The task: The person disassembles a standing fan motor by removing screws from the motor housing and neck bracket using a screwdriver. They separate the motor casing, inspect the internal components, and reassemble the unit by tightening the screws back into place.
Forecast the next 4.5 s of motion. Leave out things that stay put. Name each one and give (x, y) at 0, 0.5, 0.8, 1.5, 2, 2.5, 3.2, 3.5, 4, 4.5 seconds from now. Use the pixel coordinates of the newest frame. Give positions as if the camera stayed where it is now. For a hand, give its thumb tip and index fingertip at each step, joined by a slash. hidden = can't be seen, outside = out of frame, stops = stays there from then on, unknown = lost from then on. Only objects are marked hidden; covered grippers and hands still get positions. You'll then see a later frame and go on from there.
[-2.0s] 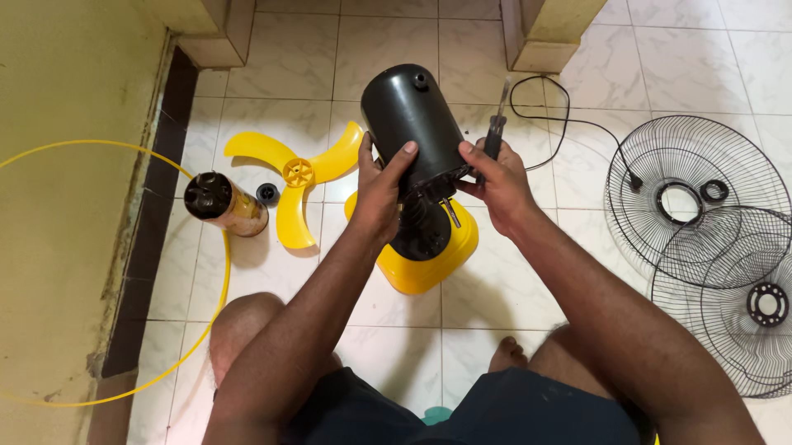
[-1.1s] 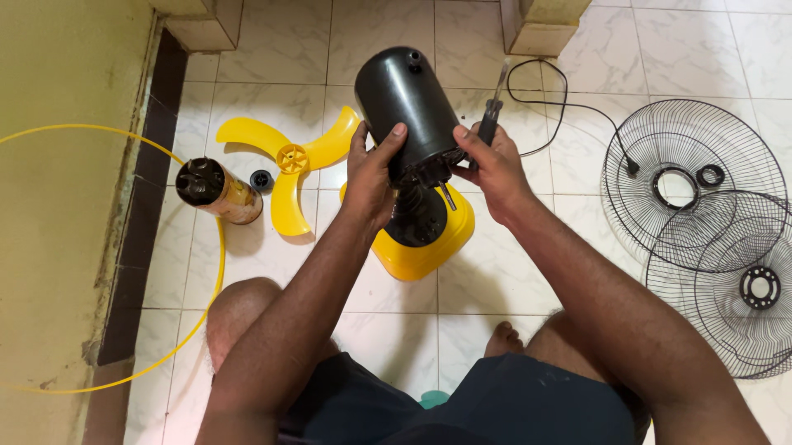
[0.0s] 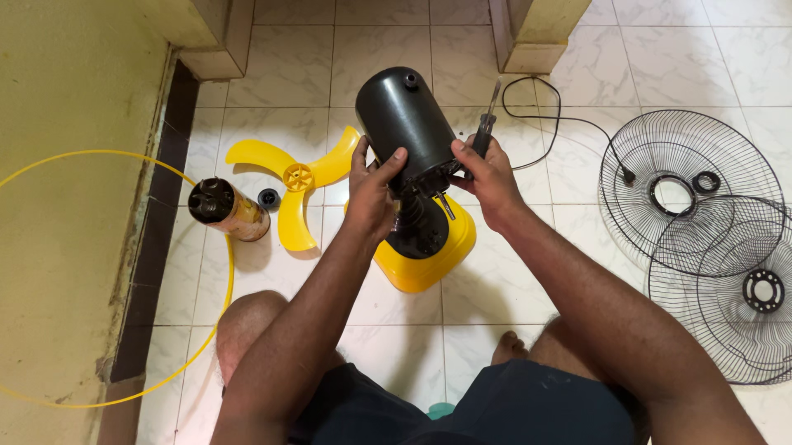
black-handled screwdriver: (486, 125) (518, 119) (470, 214) (442, 232) stops
left hand: (400, 150)/(367, 137) (370, 151)/(354, 147) (367, 186)/(364, 187) (432, 216)/(436, 218) (434, 213)/(436, 216) (432, 211)/(434, 216) (429, 208)/(434, 215) (426, 206)/(432, 213) (432, 208)/(433, 213) (433, 211)/(434, 207)
right hand: (458, 145)/(465, 148) (503, 131)/(496, 129) (476, 225)/(457, 229) (452, 249)/(438, 250) (449, 252)/(439, 243) (448, 255)/(439, 240) (463, 248)/(439, 244) (456, 256)/(438, 248) (462, 245)/(442, 249) (460, 242)/(443, 255)

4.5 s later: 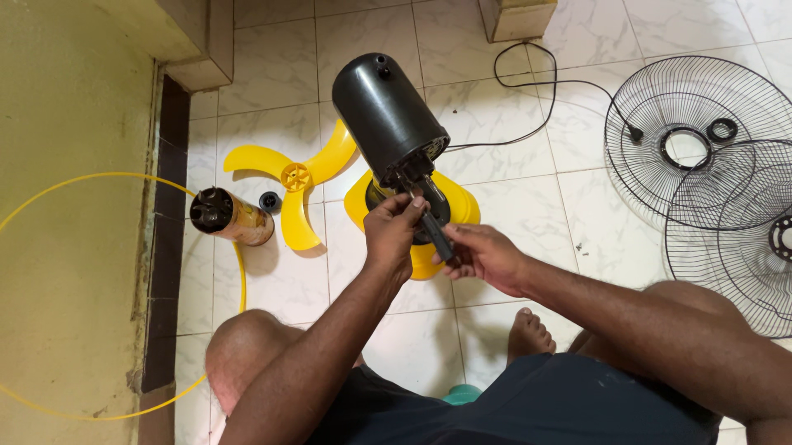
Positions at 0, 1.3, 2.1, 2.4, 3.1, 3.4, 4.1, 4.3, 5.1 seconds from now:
left hand: (420, 198)/(421, 194) (419, 191)/(424, 194) (416, 189)/(420, 191) (420, 188)/(421, 193) (413, 191)/(418, 189) (413, 189)/(418, 191) (408, 185)/(414, 187) (407, 186)/(416, 190) (389, 185)/(396, 178)
right hand: (451, 227)/(436, 242) (450, 225)/(434, 227) (449, 222)/(428, 237) (440, 228)/(433, 230) (440, 216)/(432, 238) (437, 228)/(428, 233) (433, 218)/(432, 242) (434, 222)/(418, 233) (446, 230)/(442, 236)

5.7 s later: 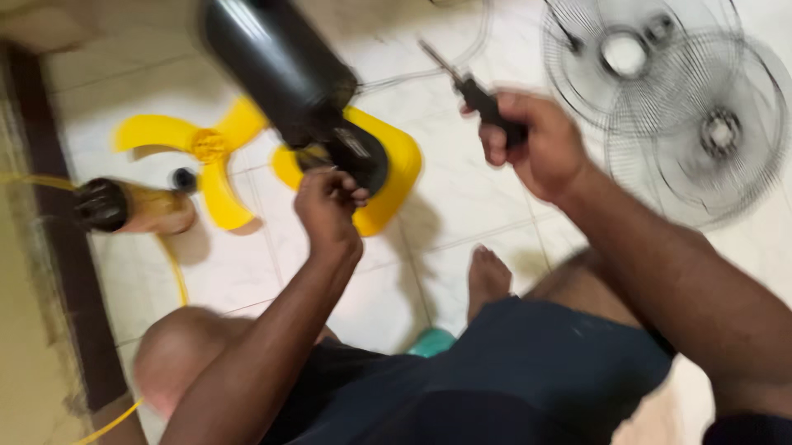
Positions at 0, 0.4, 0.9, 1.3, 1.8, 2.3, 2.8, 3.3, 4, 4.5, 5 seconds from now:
black fan motor and stand with yellow base: (316, 111) (316, 111) (316, 111) (316, 111) (316, 111) (316, 111) (301, 112) (298, 111) (292, 95) (306, 84) (301, 88)
black-handled screwdriver: (475, 94) (550, 91) (560, 128) (541, 106) (541, 47) (426, 17) (340, 41) (331, 50) hidden hidden hidden
left hand: (332, 170)/(337, 170) (484, 196)/(481, 195) (523, 201)/(518, 200) (524, 205)/(518, 206) (523, 187)/(524, 179) (243, 80)/(163, 63) (265, 85)/(234, 71) (250, 78)/(259, 81) (286, 103)/(261, 106) (354, 121)/(260, 79) (359, 109)/(270, 64)
right hand: (509, 102)/(473, 114) (557, 103)/(559, 104) (560, 138)/(567, 140) (546, 116)/(551, 120) (543, 61)/(530, 47) (399, 32)/(398, 36) (313, 43)/(335, 75) (314, 48)/(329, 82) (336, 17)/(345, 46) (366, 2)/(340, 31) (341, 14)/(322, 19)

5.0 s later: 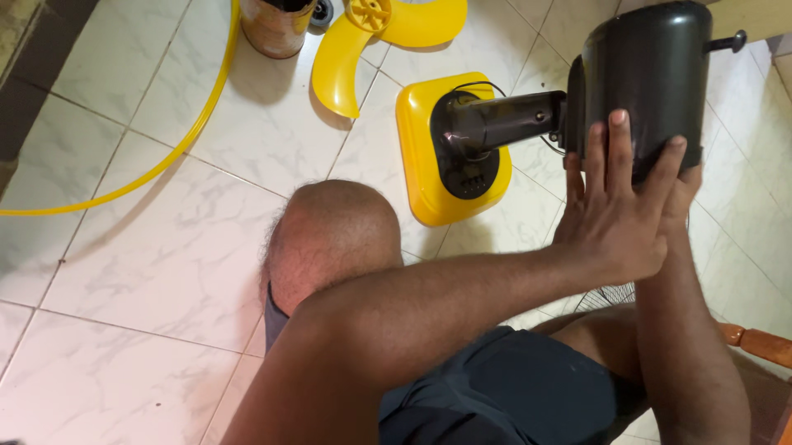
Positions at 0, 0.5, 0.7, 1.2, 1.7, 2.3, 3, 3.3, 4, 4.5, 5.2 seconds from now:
black fan motor and stand with yellow base: (563, 116) (550, 160) (558, 155) (548, 180) (555, 209) (549, 229) (565, 240) (564, 241) (552, 242) (552, 242) (540, 235)
black-handled screwdriver: hidden hidden hidden hidden hidden hidden (596, 207) (628, 211) (588, 220) (585, 224) (569, 207)
left hand: (674, 220)/(687, 132) (596, 229)/(724, 104) (601, 216)/(730, 98) (603, 233)/(709, 128) (623, 213)/(682, 94) (602, 179)/(609, 85) (603, 181)/(602, 88) (605, 182)/(609, 93) (600, 194)/(609, 100) (603, 195)/(607, 101) (599, 192)/(601, 96)
right hand: (700, 134)/(655, 106) (560, 202)/(552, 172) (521, 186)/(517, 158) (508, 163)/(529, 141) (512, 198)/(541, 169) (533, 230)/(546, 206) (580, 211)/(568, 194) (624, 220)/(604, 188) (619, 192)/(569, 195) (631, 193)/(565, 193) (573, 209)/(550, 188)

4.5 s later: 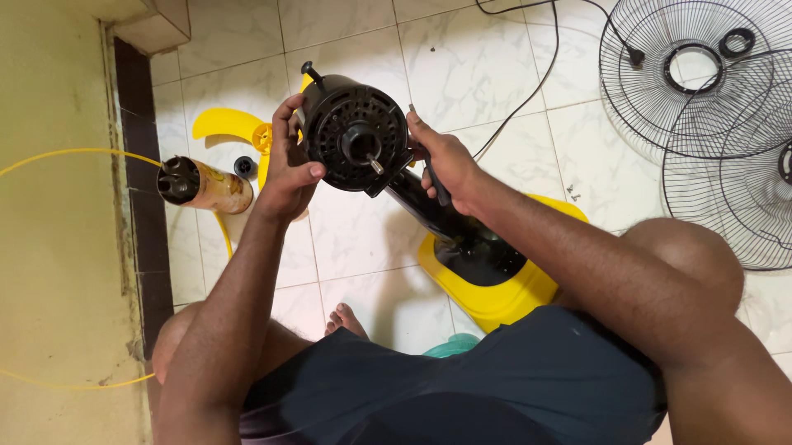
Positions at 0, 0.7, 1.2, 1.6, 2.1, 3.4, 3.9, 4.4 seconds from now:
black-handled screwdriver: (428, 161) (424, 152) (414, 164) (412, 166) stops
right hand: (415, 113)/(400, 149) (415, 156)/(402, 150) (385, 192)/(389, 174) (392, 203)/(392, 175) (389, 204)/(393, 169) stops

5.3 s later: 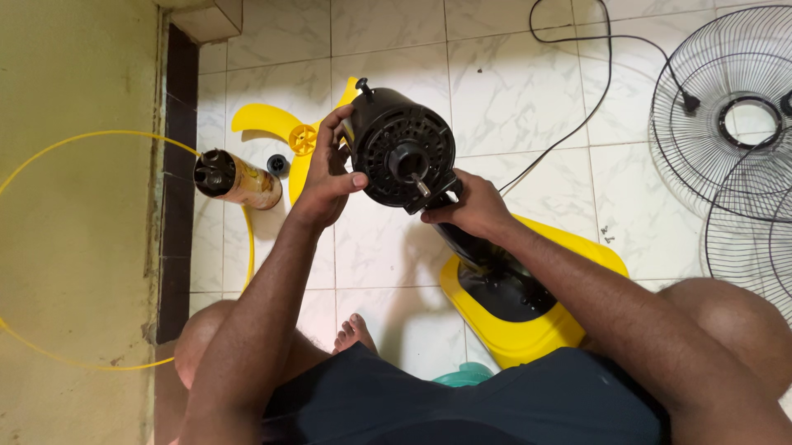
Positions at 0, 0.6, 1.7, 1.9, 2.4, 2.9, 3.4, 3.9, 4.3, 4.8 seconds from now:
black fan motor and stand with yellow base: (452, 225) (452, 224) (453, 222) (453, 223) (453, 222) (456, 225) (454, 218) (447, 214) (441, 210) (431, 209)
black-handled screwdriver: (454, 189) (456, 187) (458, 186) (456, 187) (456, 187) (458, 188) (449, 189) (445, 191) (450, 187) (475, 212)
left hand: (365, 180)/(349, 107) (382, 171)/(349, 112) (378, 178)/(346, 115) (370, 178)/(344, 118) (368, 183)/(345, 121) (367, 185)/(346, 121) (354, 176)/(336, 116) (324, 158)/(324, 116) (317, 120)/(341, 99) (399, 145)/(372, 80)
right hand: (423, 220)/(433, 186) (427, 217)/(437, 192) (430, 217)/(435, 190) (428, 217)/(432, 192) (427, 216)/(433, 188) (429, 216)/(434, 182) (434, 235)/(443, 189) (436, 236)/(450, 202) (431, 228)/(443, 194) (450, 175)/(439, 179)

